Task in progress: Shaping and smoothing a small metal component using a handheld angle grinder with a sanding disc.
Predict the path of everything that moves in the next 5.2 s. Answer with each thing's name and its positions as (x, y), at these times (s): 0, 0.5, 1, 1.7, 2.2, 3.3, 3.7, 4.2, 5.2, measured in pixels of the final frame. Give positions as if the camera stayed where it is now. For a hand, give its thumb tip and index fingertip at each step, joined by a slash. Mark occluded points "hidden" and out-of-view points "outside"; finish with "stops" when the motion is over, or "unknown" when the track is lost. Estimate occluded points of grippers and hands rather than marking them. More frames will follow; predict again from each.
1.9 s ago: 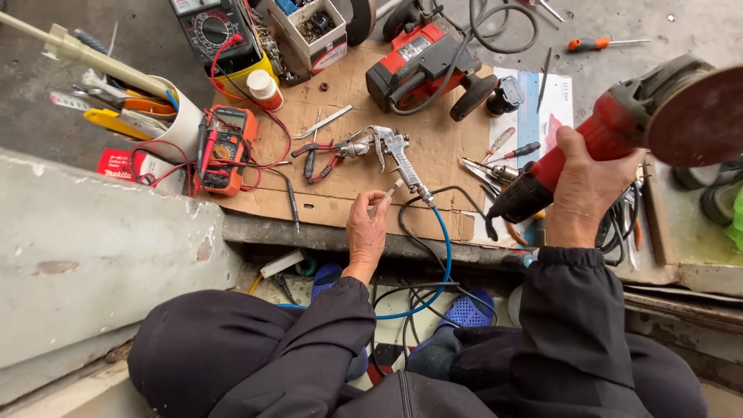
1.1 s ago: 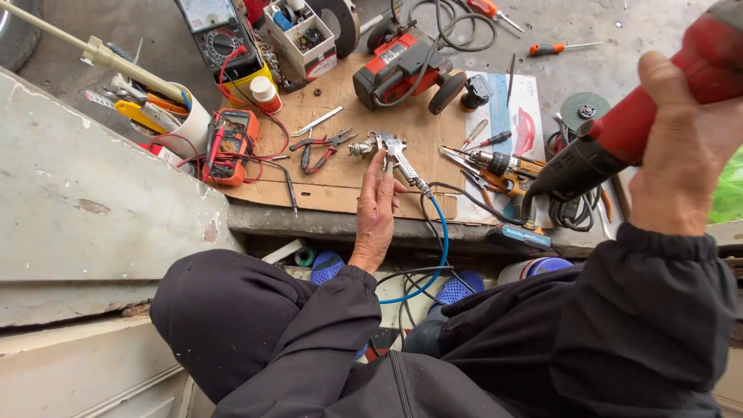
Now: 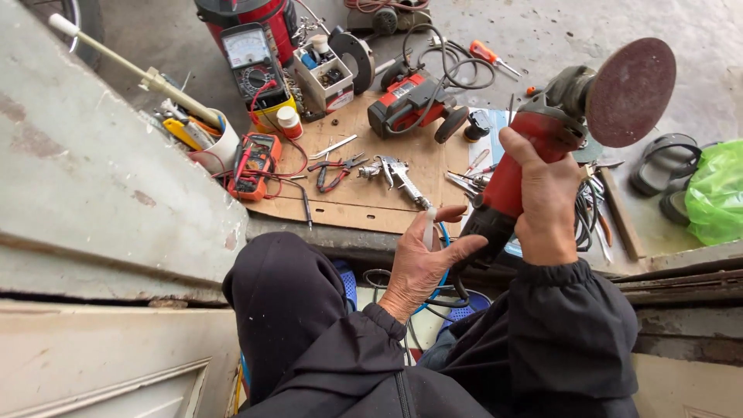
red angle grinder with sanding disc: (536, 145) (534, 131) (553, 98) (530, 105) (533, 108) (515, 157) (501, 153) (502, 153) (531, 157)
small translucent white tube: (430, 226) (459, 203) (451, 166) (443, 168) (442, 169) (468, 96) (468, 96) (463, 100) (431, 157)
left hand: (490, 246)/(467, 208) (505, 236)/(486, 192) (482, 200)/(485, 173) (474, 195)/(480, 183) (473, 197)/(475, 176) (462, 127)/(460, 126) (460, 115)/(454, 114) (455, 117)/(449, 117) (428, 164)/(423, 159)
right hand: (505, 127)/(530, 133) (542, 110)/(534, 109) (571, 74)/(542, 77) (538, 94)/(521, 95) (538, 96)/(521, 100) (518, 138)/(508, 147) (497, 137)/(482, 152) (493, 141)/(481, 156) (530, 139)/(524, 147)

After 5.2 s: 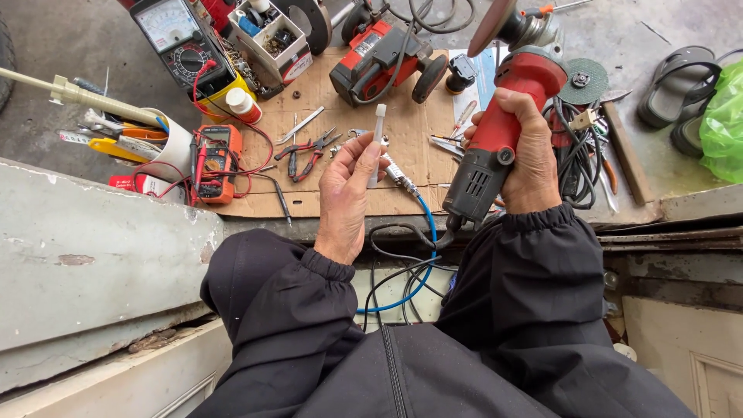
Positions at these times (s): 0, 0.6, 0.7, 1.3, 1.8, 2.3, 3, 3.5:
red angle grinder with sanding disc: (507, 116) (505, 116) (511, 112) (504, 98) (511, 73) (501, 81) (498, 93) (499, 91)
small translucent white tube: (377, 139) (353, 155) (352, 169) (347, 172) (342, 186) stops
left hand: (377, 146)/(376, 137) (359, 164)/(352, 160) (354, 179)/(351, 177) (352, 166)/(348, 167) (454, 198)/(456, 186) (446, 189)/(448, 170) (449, 192)/(439, 152) (448, 193)/(442, 157)
right hand: (503, 94)/(499, 102) (501, 96)/(498, 105) (504, 95)/(499, 104) (500, 80)/(497, 89) (505, 48)/(507, 64) (501, 54)/(498, 60) (499, 64)/(495, 71) (495, 68)/(495, 72)

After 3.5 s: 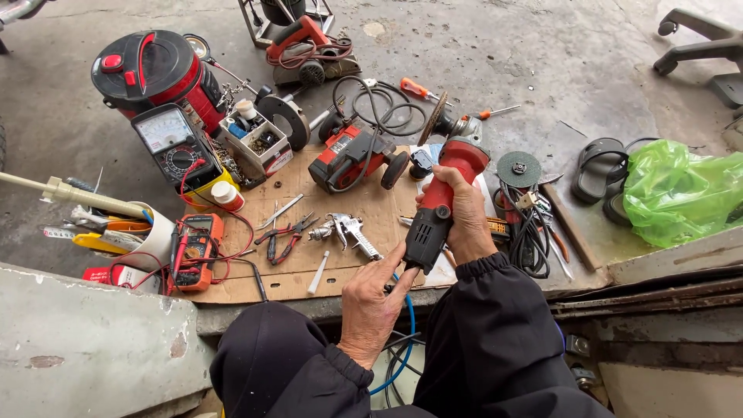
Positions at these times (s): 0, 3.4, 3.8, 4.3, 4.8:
white power strip: hidden (257, 380) outside outside hidden
left hand: (412, 276)/(404, 244) (267, 398)/(256, 390) outside outside (269, 360)/(270, 336)

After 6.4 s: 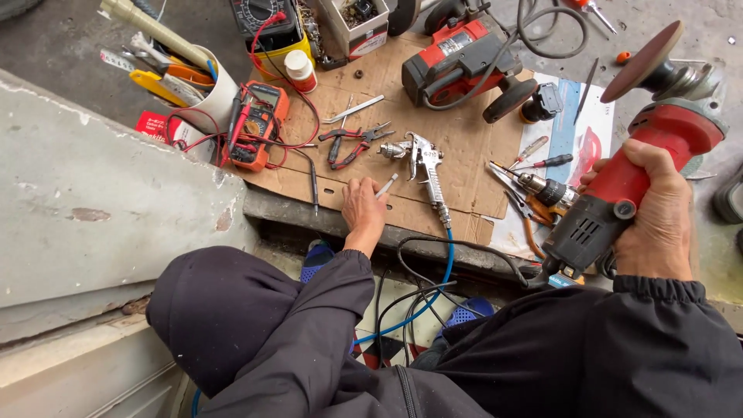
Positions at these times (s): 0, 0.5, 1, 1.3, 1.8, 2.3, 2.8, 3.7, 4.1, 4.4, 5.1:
red angle grinder with sanding disc: (629, 172) (630, 166) (600, 165) (593, 160) (581, 160) (582, 159) (586, 158) (588, 160) (587, 162) (578, 166) (580, 166)
small translucent white tube: (385, 187) (406, 167) (525, 96) (535, 85) (533, 89) (536, 91) (537, 87) (537, 82) (536, 77) (538, 72) (521, 95)
left hand: (384, 197)/(376, 190) (407, 183)/(404, 179) (525, 127)/(514, 104) (528, 117)/(528, 94) (523, 115)/(525, 90) (526, 115)/(528, 90) (526, 115)/(528, 88) (524, 110)/(528, 84) (522, 102)/(526, 78) (523, 100)/(529, 75) (516, 118)/(518, 96)
right hand: (639, 146)/(631, 148) (637, 147)/(627, 145) (595, 142)/(597, 144) (582, 144)/(580, 141) (569, 146)/(566, 146) (571, 143)/(567, 148) (568, 142)/(570, 145) (565, 145)/(568, 148) (565, 147)/(568, 146) (560, 155)/(558, 156) (570, 155)/(565, 155)

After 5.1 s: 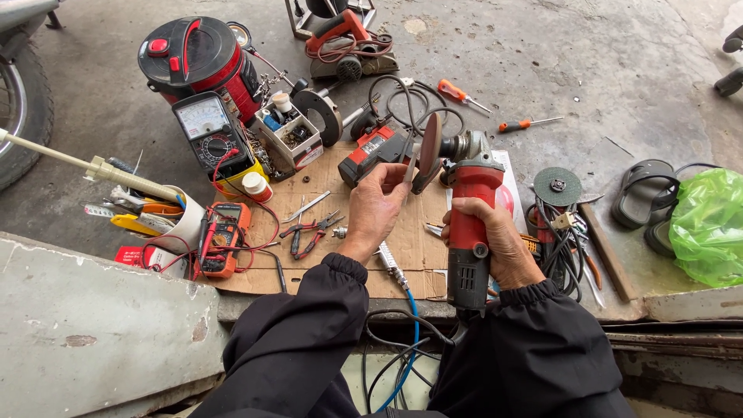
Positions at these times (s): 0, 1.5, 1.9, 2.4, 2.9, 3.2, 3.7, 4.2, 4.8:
red angle grinder with sanding disc: (471, 210) (483, 212) (510, 222) (547, 230) (545, 227) (535, 220) (521, 231) (512, 231) (527, 231)
small translucent white tube: (410, 170) (387, 171) (377, 210) (401, 198) (409, 208) (387, 234) (345, 248) (357, 247) (413, 225)
left hand: (412, 186)/(409, 170) (389, 182)/(385, 167) (373, 211)/(371, 213) (390, 197)/(394, 185) (414, 212)/(408, 213) (416, 233)/(409, 222) (356, 257)/(354, 248) (372, 245)/(367, 238) (427, 216)/(420, 210)
right hand: (458, 204)/(460, 204) (470, 200)/(471, 201) (502, 201)/(502, 205) (545, 211)/(536, 214) (542, 208)/(538, 207) (536, 203)/(528, 200) (518, 212)/(511, 203) (509, 214)/(501, 205) (529, 210)/(520, 206)

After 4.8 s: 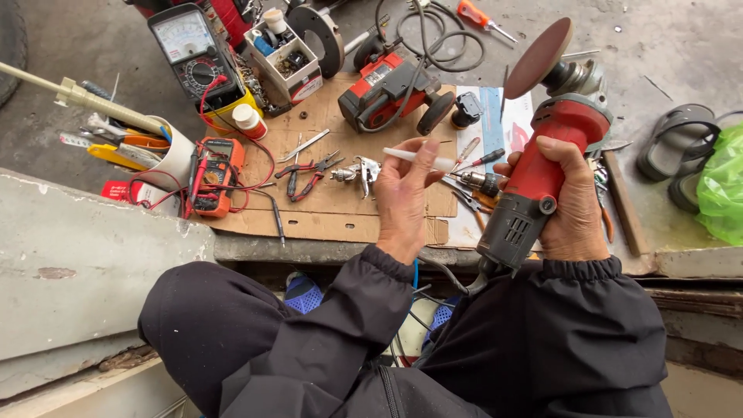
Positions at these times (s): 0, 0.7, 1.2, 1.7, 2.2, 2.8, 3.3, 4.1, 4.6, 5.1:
red angle grinder with sanding disc: (541, 168) (531, 162) (526, 163) (522, 166) (518, 167) (516, 168) (511, 168) (498, 161) (486, 163) (483, 162)
small translucent white tube: (416, 158) (468, 163) (473, 163) (473, 163) (471, 165) (470, 164) (465, 159) (426, 97) (431, 80) (431, 81)
left hand: (432, 147)/(424, 143) (484, 162)/(469, 154) (459, 166)/(446, 158) (442, 161)/(435, 153) (442, 157)/(435, 150) (451, 163)/(443, 154) (473, 171)/(461, 155) (430, 115)/(425, 98) (424, 106)/(422, 88) (423, 107)/(423, 90)
right hand: (547, 144)/(536, 142) (530, 137)/(524, 133) (523, 140)/(515, 140) (520, 141)/(510, 142) (517, 141)/(508, 142) (515, 142)/(507, 144) (511, 141)/(504, 142) (489, 147)/(485, 142) (472, 151)/(472, 148) (468, 151)/(466, 153)

